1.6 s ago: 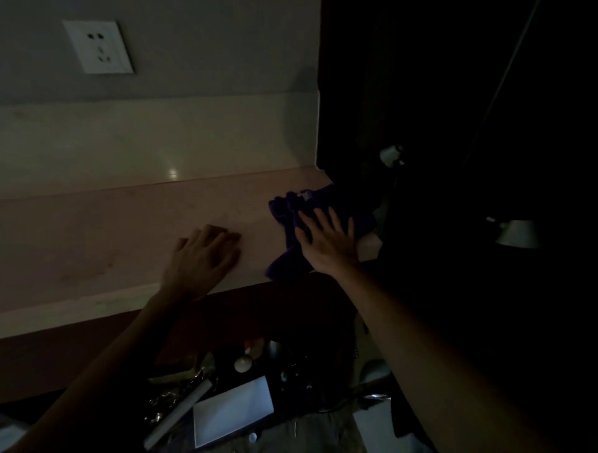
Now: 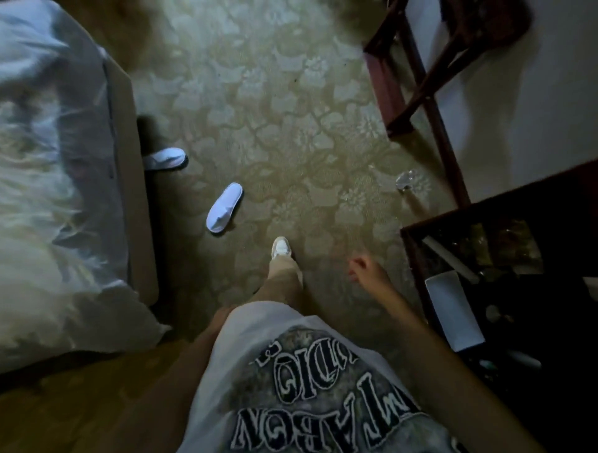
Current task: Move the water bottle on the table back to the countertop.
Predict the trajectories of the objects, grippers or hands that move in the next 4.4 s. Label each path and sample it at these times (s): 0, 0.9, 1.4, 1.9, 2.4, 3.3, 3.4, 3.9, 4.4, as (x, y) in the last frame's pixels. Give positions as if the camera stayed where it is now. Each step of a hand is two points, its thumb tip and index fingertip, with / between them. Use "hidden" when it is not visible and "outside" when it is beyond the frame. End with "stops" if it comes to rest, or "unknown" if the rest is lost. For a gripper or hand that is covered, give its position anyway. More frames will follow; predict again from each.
right hand: (351, 262)/(347, 263) (288, 11)/(288, 23) outside outside outside outside outside outside outside

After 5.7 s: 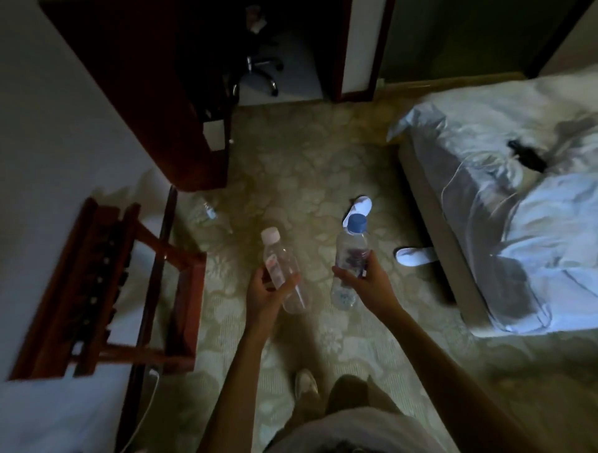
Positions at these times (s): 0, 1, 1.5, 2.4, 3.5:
small clear bottle with white cap: (283, 271) (254, 65) outside outside outside
clear bottle with blue cap: (350, 262) (290, 61) outside outside outside
left hand: (297, 276)/(278, 262) (262, 64)/(254, 65) outside outside outside
right hand: (335, 270)/(348, 256) (282, 64)/(290, 61) outside outside outside

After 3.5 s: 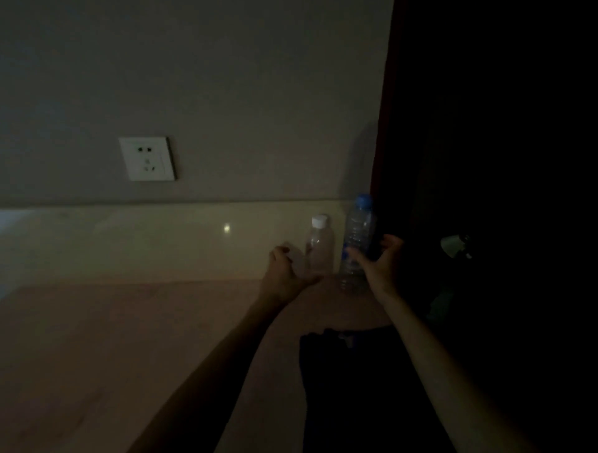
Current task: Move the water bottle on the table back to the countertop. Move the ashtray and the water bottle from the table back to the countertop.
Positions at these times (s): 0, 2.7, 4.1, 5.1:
right hand: (350, 253)/(382, 241) outside unknown

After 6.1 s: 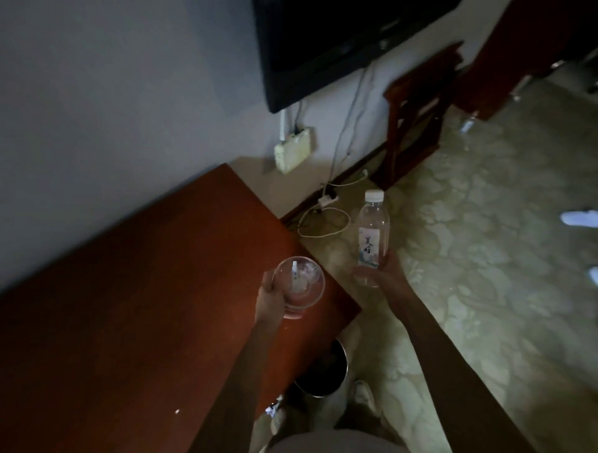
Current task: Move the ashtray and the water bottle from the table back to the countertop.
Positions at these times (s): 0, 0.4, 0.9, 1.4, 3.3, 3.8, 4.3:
white-capped bottle with calligraphy label: (372, 238) (553, 265) outside outside outside outside outside
round glass ashtray: (298, 282) (460, 278) (585, 215) outside outside hidden hidden
left hand: (278, 278)/(285, 271) (441, 265)/(447, 266) (564, 204)/(566, 210) outside outside unknown
right hand: (351, 273)/(358, 255) (530, 270)/(527, 268) outside outside outside outside outside

